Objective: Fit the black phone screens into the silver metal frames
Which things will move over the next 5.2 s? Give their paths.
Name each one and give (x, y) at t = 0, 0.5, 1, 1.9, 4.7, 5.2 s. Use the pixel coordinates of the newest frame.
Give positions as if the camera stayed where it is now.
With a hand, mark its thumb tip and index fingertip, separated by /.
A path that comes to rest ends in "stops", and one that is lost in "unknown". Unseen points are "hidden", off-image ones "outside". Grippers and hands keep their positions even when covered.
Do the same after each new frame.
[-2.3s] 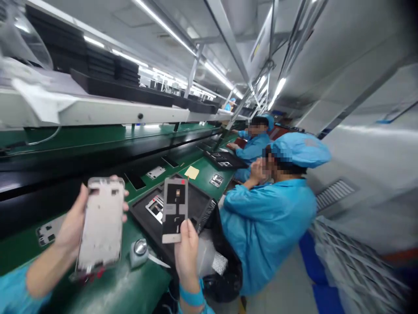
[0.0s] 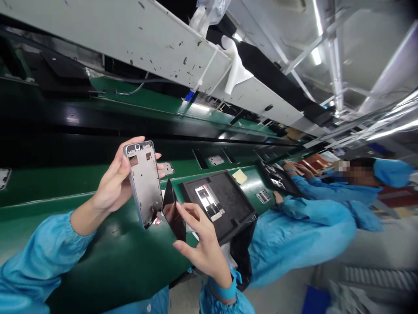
silver metal phone frame: (145, 183) (143, 186) (146, 188) (154, 218) hidden hidden
black phone screen: (174, 212) (169, 212) (168, 214) (155, 220) hidden hidden
silver metal phone frame: (216, 160) (216, 160) (216, 160) (216, 160) (261, 155) (242, 181)
left hand: (131, 154)/(145, 142) (133, 159)/(142, 144) (145, 166)/(146, 150) (157, 171)/(173, 187) (249, 158)/(246, 151) unknown
right hand: (172, 244)/(174, 205) (169, 245)/(169, 203) (162, 242)/(162, 198) (184, 188)/(158, 208) unknown

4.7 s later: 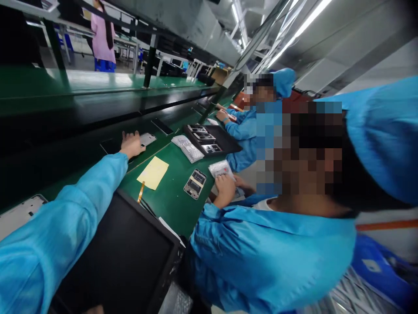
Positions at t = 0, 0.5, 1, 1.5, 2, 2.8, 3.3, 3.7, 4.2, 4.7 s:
silver metal phone frame: (144, 140) (47, 252) hidden hidden hidden hidden hidden hidden hidden hidden

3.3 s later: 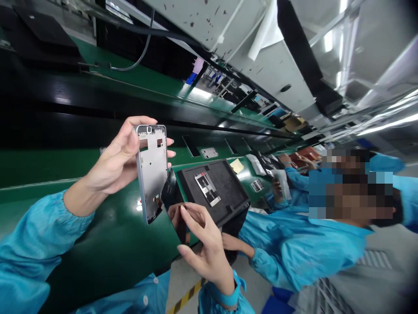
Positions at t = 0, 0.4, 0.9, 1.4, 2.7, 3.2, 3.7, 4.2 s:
silver metal phone frame: hidden (169, 186) (183, 180) (213, 226) (147, 187) (155, 181) (222, 172) (228, 142)
black phone screen: (175, 206) (181, 184) (176, 176) (217, 229) (149, 189) (157, 182) (223, 172) (228, 142)
left hand: (144, 130)/(154, 126) (167, 154)/(163, 140) (168, 151)/(164, 139) (164, 146)/(186, 167) (145, 129)/(144, 128) (123, 114)/(141, 124) (154, 112)/(179, 120) (212, 117)/(213, 122)
right hand: (180, 245)/(180, 208) (167, 230)/(180, 184) (149, 211)/(166, 172) (196, 193)/(180, 162) (154, 221)/(152, 243) (147, 221)/(138, 231) (188, 208)/(171, 215) (218, 189)/(222, 182)

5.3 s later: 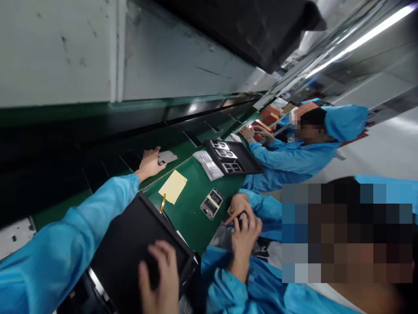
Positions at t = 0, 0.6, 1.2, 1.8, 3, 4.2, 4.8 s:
black phone screen: (131, 161) (140, 163) (106, 245) (59, 238) outside hidden hidden
silver metal phone frame: (165, 158) (84, 196) outside outside outside outside outside
left hand: (165, 150)/(162, 145) (72, 151)/(99, 162) outside/(52, 286) unknown
right hand: (136, 238)/(138, 226) (136, 166)/(144, 159) (99, 251)/(92, 280) outside unknown

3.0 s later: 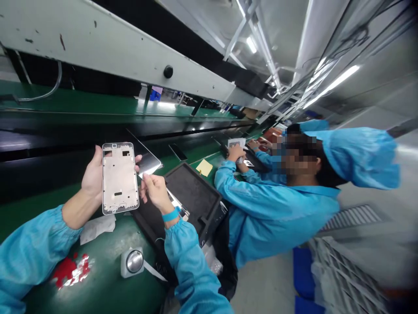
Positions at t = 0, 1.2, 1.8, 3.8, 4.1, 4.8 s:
black phone screen: (145, 155) (40, 186) stops
silver metal phone frame: (120, 178) (63, 275) outside hidden hidden hidden
black phone screen: (176, 205) (145, 218) outside outside outside outside
left hand: (99, 147)/(131, 146) (74, 195)/(132, 210) unknown
right hand: (140, 173)/(138, 190) (154, 206)/(149, 209) (3, 259)/(27, 252) unknown

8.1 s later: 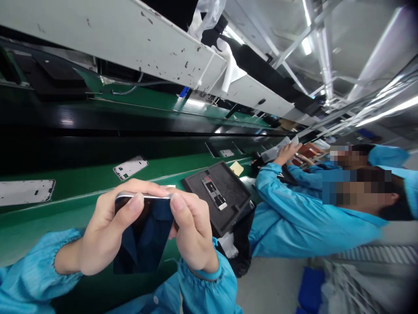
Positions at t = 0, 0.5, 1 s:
silver metal phone frame: (142, 232) (140, 215) (123, 186)
black phone screen: (144, 234) (141, 216) (124, 187)
left hand: (142, 193)/(170, 197) (131, 156)/(153, 166) (114, 128)/(127, 136)
right hand: (173, 196)/(146, 210) (166, 189)/(153, 209) (145, 224)/(151, 245)

